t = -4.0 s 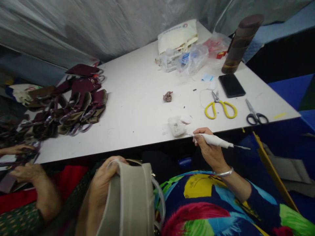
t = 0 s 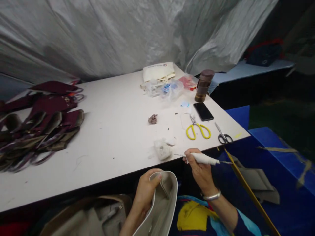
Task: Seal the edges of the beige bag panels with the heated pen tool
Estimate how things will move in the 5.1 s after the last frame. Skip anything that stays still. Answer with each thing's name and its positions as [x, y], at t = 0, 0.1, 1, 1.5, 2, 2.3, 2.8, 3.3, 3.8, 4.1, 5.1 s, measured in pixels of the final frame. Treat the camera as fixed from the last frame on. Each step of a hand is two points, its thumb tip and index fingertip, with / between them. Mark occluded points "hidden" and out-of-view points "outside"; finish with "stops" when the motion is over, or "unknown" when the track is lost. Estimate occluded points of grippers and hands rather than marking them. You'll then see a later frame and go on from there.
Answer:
white heated pen tool: [203, 159] [197, 155] [184, 154] [181, 158] [181, 159] [180, 159] [180, 164] [198, 188] [181, 194] [182, 196] [180, 207]
beige bag: [160, 206] [159, 207] [153, 211] [154, 220] [157, 224] [158, 223] [158, 227] outside outside outside outside
right hand: [188, 153]/[186, 155] [183, 151]/[181, 154] [171, 151]/[171, 153] [170, 160]/[171, 166] [169, 163]/[170, 168] [167, 164]/[170, 169] [168, 172]/[169, 174] [182, 179]/[177, 176] [169, 203]/[173, 189] [170, 202]/[173, 191] [165, 199]/[167, 200]

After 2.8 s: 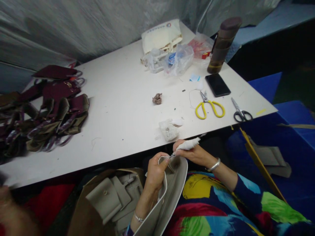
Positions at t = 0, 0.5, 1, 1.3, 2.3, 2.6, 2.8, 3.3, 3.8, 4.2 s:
white heated pen tool: [188, 145] [207, 168] [189, 173] [189, 174] [187, 183] [190, 181] [189, 179] [189, 177] [189, 181] [189, 180]
beige bag: [166, 197] [168, 207] [169, 215] [168, 218] [160, 234] [162, 228] [163, 225] stops
left hand: [171, 159]/[169, 159] [173, 163]/[172, 163] [180, 170]/[181, 169] [180, 175]/[179, 168] [166, 184]/[166, 175] [175, 193]/[176, 174] [176, 189]/[175, 171] [174, 181]/[174, 171] stops
right hand: [175, 153]/[176, 154] [190, 160]/[184, 157] [176, 180]/[180, 168] [177, 179]/[180, 169] [173, 176]/[174, 176] [174, 172]/[175, 173] [174, 170]/[175, 172] [174, 169]/[175, 172] [175, 172]/[175, 174] [176, 172]/[175, 174]

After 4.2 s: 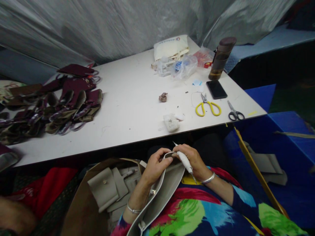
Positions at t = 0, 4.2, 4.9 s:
white heated pen tool: [185, 161] [193, 163] [194, 161]
beige bag: [160, 192] [165, 179] [163, 178]
left hand: [172, 159]/[172, 155] [151, 215]/[141, 221] [145, 214]/[137, 223]
right hand: [174, 154]/[173, 156] [180, 162]/[183, 154] [180, 155]/[183, 152]

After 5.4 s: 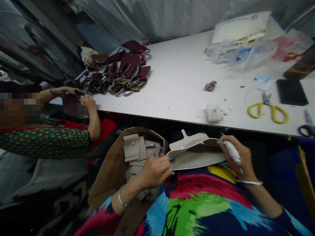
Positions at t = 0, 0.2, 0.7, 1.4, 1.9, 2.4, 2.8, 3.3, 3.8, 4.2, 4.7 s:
left hand: [176, 171]/[166, 174] [176, 171]/[166, 174] [176, 171]/[165, 173] [175, 171]/[165, 174] [171, 169]/[168, 173] [170, 166]/[171, 169] [171, 165]/[171, 168] [170, 165]/[171, 169] [169, 162]/[171, 165] stops

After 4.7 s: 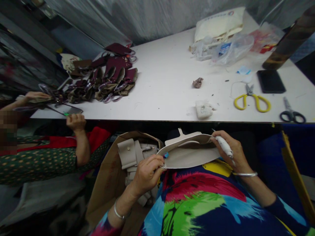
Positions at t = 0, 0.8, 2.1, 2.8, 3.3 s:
beige bag: [188, 151] [189, 153] outside hidden hidden
left hand: [164, 166]/[164, 168] [164, 168]/[165, 171] [249, 163]/[256, 168] outside outside
right hand: [211, 139]/[212, 139] [211, 139]/[212, 139] outside unknown

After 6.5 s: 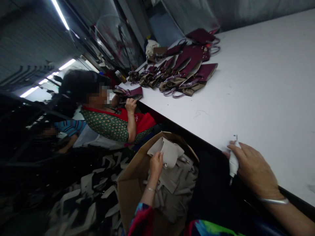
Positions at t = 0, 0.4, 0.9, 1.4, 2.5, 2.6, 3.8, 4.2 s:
white heated pen tool: [234, 161] [306, 205] hidden hidden hidden hidden hidden hidden
beige bag: [166, 152] outside hidden hidden outside outside outside outside
left hand: [163, 152]/[164, 155] outside/[145, 233] unknown
right hand: [228, 155]/[228, 147] [272, 178]/[259, 166] unknown

